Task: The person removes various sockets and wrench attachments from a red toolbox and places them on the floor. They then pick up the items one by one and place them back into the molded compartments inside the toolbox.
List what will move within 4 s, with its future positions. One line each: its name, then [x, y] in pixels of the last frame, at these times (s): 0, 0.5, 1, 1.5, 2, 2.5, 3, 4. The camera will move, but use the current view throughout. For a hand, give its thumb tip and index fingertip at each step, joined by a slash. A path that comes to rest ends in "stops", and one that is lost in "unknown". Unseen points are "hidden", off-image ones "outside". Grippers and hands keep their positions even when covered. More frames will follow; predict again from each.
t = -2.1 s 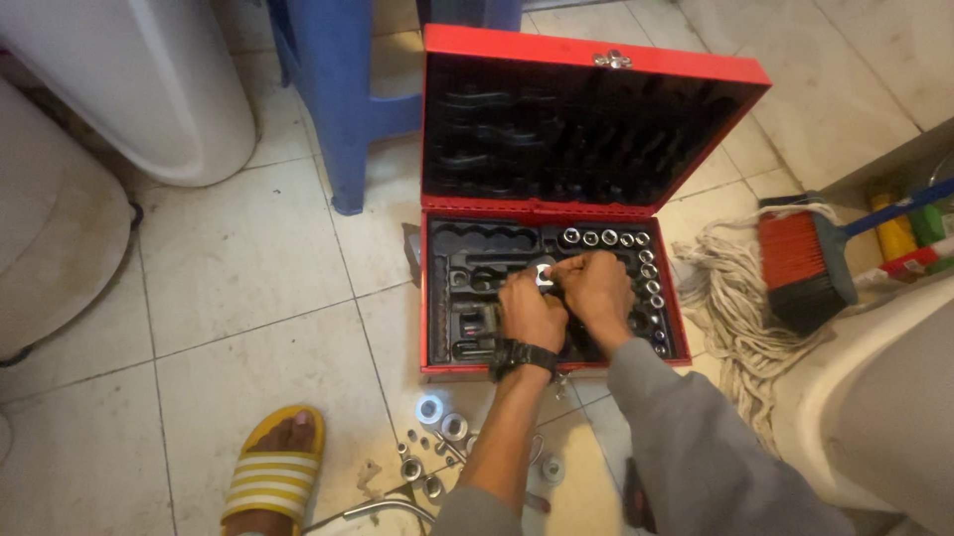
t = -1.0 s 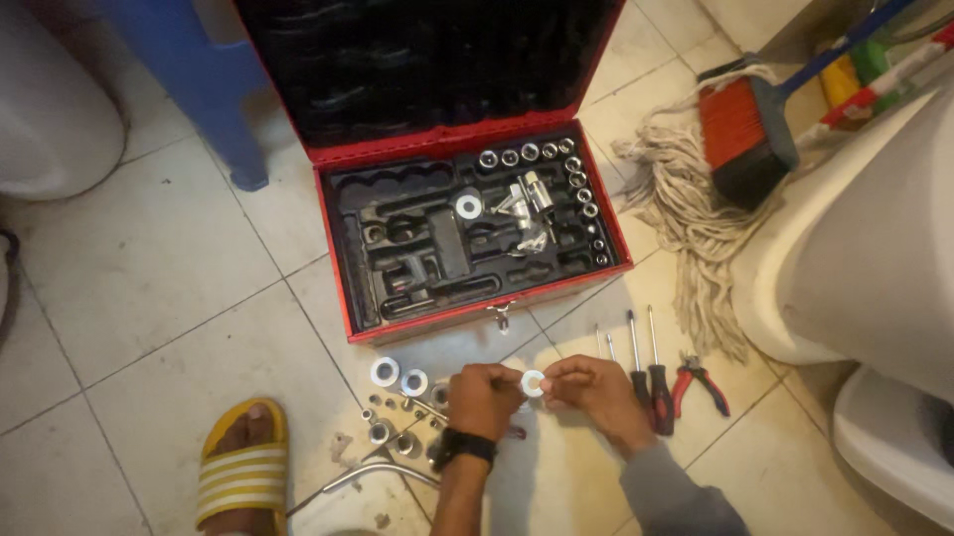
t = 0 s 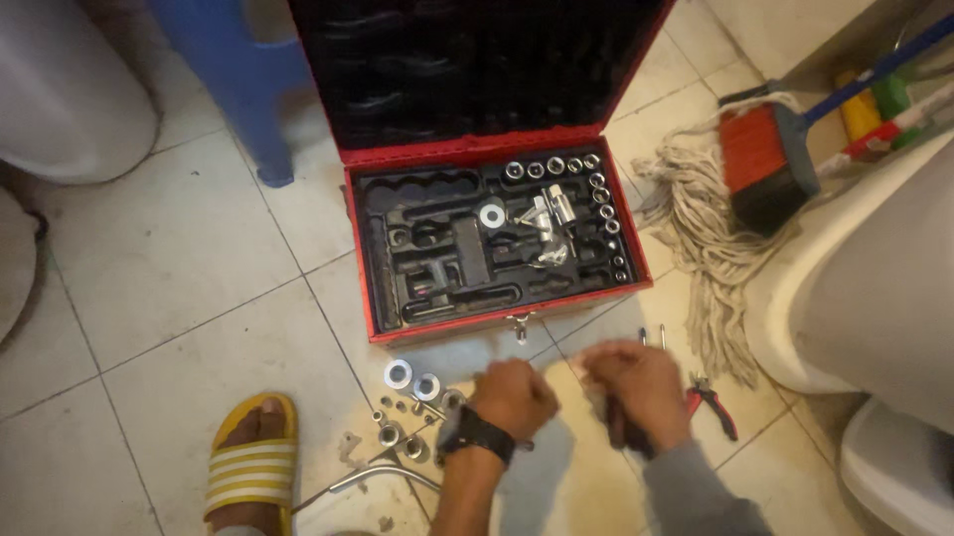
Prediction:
round metal washer: [492, 216] [484, 216] [479, 214] [563, 251] [539, 399] [530, 408] stops
left hand: [546, 397]/[541, 401] [478, 230]/[470, 222] [473, 223]/[470, 214] [546, 259]/[542, 245] [525, 396]/[530, 388] [520, 411]/[524, 409] [507, 395]/[515, 387] [424, 270]/[416, 260]
right hand: [595, 361]/[587, 359] [479, 211]/[489, 206] [477, 213]/[487, 206] [586, 260]/[586, 250] [557, 406]/[554, 396] [547, 411]/[545, 401] [572, 336]/[572, 328] [439, 260]/[448, 256]

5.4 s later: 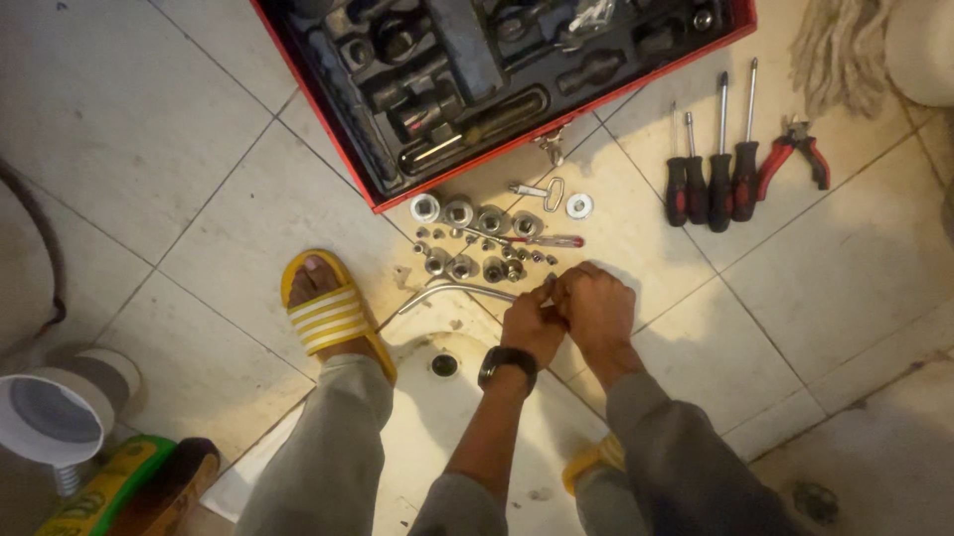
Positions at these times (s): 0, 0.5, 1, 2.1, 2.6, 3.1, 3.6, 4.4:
small dark socket adapter: [552, 293] [539, 265] stops
thin metal pin: hidden hidden [420, 111] [422, 91] [536, 284] [527, 223] [528, 236] hidden
left hand: [560, 313]/[556, 283] [518, 353]/[529, 344] [391, 132]/[389, 83] [411, 132]/[407, 107] [535, 320]/[535, 295] [533, 249]/[526, 224] [529, 253]/[522, 230] [539, 269]/[543, 244]
right hand: [560, 292]/[564, 297] [568, 281]/[570, 277] [447, 75]/[421, 25] [429, 61]/[426, 40] [547, 287]/[544, 280] [539, 229]/[535, 227] [536, 219]/[534, 216] [594, 210]/[598, 227]

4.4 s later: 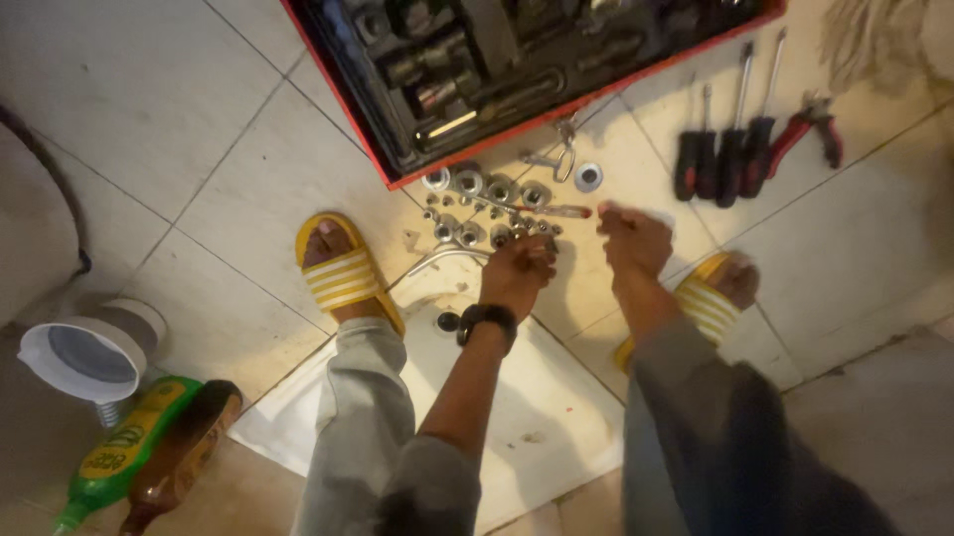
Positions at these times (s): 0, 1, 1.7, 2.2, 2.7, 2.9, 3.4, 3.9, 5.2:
thin metal pin: [452, 124] [435, 152] [522, 250] [562, 239] hidden hidden hidden hidden hidden
small metal bit: hidden hidden hidden hidden hidden hidden [422, 141] [423, 146] [560, 278]
left hand: [545, 265]/[550, 240] [417, 171]/[411, 163] [483, 264]/[491, 236] [540, 254]/[545, 223] [524, 265]/[533, 243] [471, 251]/[479, 235] [420, 160]/[415, 130] [421, 176]/[418, 136] [531, 310]/[540, 282]
right hand: [601, 207]/[605, 222] [462, 150]/[475, 145] [547, 256]/[552, 257] [580, 244]/[581, 242] [576, 250]/[572, 230] [572, 238]/[566, 218] [435, 128]/[437, 121] [433, 143]/[442, 140] [577, 283]/[574, 268]

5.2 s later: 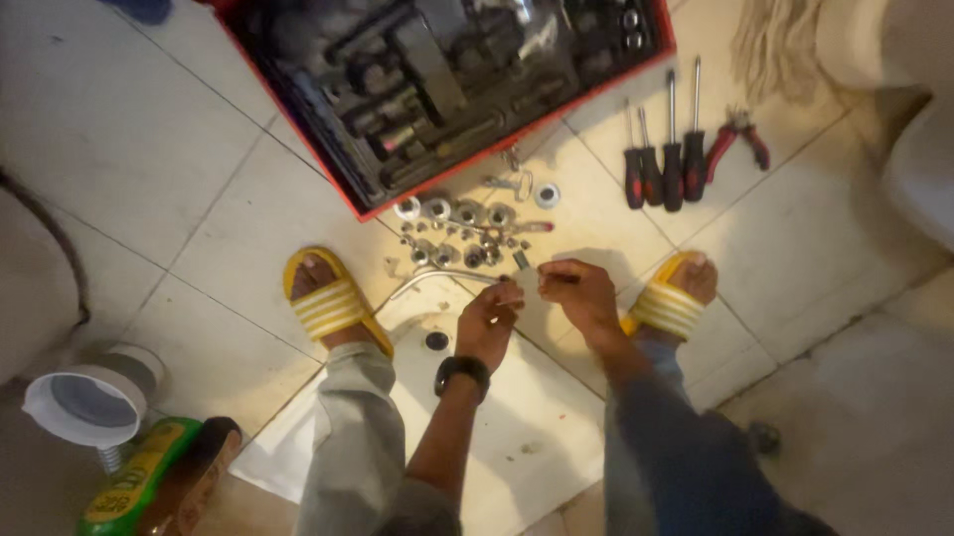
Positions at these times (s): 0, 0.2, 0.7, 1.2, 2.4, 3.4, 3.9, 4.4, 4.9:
small metal bit: [529, 281] [525, 283] [540, 261] hidden hidden hidden hidden hidden hidden
flat metal piece: hidden hidden hidden hidden [532, 214] [496, 196] [483, 175] [483, 175] hidden
slim dark metal bit: hidden hidden hidden hidden hidden hidden hidden outside [511, 121]
left hand: [504, 313]/[510, 286] [520, 306]/[518, 270] [530, 298]/[532, 258] [531, 276]/[545, 259] [503, 237]/[505, 226] [484, 226]/[475, 193] [478, 219]/[487, 202] [470, 58]/[470, 45] [485, 143]/[483, 127]
right hand: [545, 285]/[541, 271] [539, 271]/[541, 259] [547, 263]/[550, 251] [580, 239]/[581, 228] [566, 185]/[576, 163] [522, 220]/[519, 207] [543, 140]/[549, 123] [520, 8]/outside [545, 132]/[550, 114]

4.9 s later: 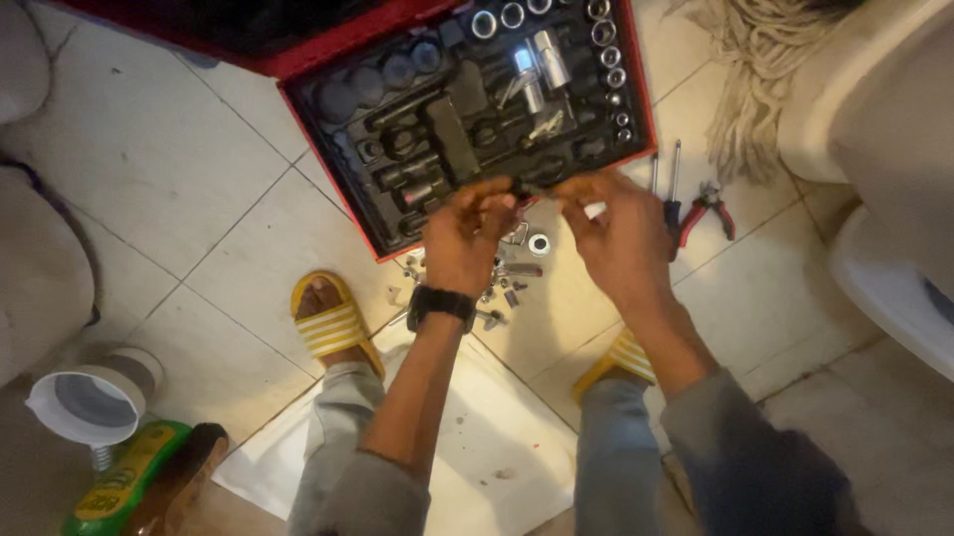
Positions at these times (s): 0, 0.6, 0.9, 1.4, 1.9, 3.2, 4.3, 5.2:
slim dark metal bit: [534, 195] [539, 302] [533, 292] [534, 278] [529, 289] stops
small metal clip: hidden hidden hidden hidden [513, 99] [542, 114] [508, 272] hidden
left hand: [505, 206]/[505, 190] [526, 308]/[527, 298] [538, 314]/[525, 296] [533, 314]/[528, 293] [533, 259]/[542, 262] [526, 121]/[527, 108] [498, 292]/[503, 275] [519, 175]/[517, 166]
right hand: [560, 204]/[566, 188] [559, 310]/[557, 296] [554, 293]/[549, 286] [560, 283]/[558, 276] [627, 218]/[631, 211] [565, 109]/[569, 102] [520, 274]/[522, 267] [586, 155]/[598, 134]

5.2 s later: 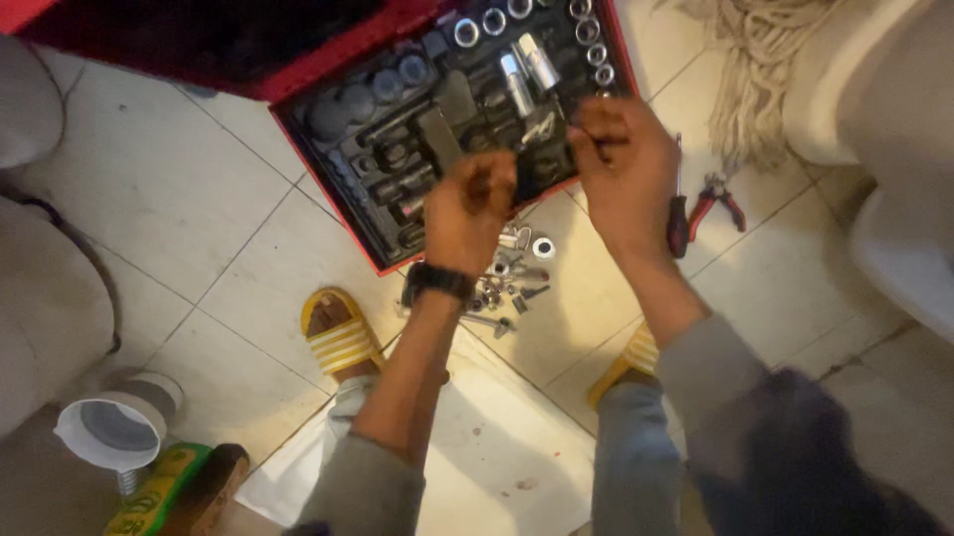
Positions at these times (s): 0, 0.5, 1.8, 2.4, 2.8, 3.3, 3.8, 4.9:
red toolbox: [455, 122] [455, 122] [455, 122] [455, 122] [455, 122] [446, 120] [466, 104] [461, 106]
long chrome socket: [516, 85] [519, 54] [373, 292] [377, 275] [380, 273] [383, 270] stops
left hand: [508, 166]/[506, 157] [523, 88]/[520, 58] [375, 289]/[364, 285] [365, 267]/[362, 257] [351, 267]/[326, 236] [364, 255]/[341, 202] [335, 202]/[324, 139] [334, 206]/[314, 148]
right hand: [578, 139]/[589, 115] [526, 74]/[556, 27] [378, 309]/[368, 271] [372, 296]/[371, 252] [443, 289]/[437, 269] [614, 108]/[610, 71] [617, 170]/[612, 149] [478, 66]/[471, 31]

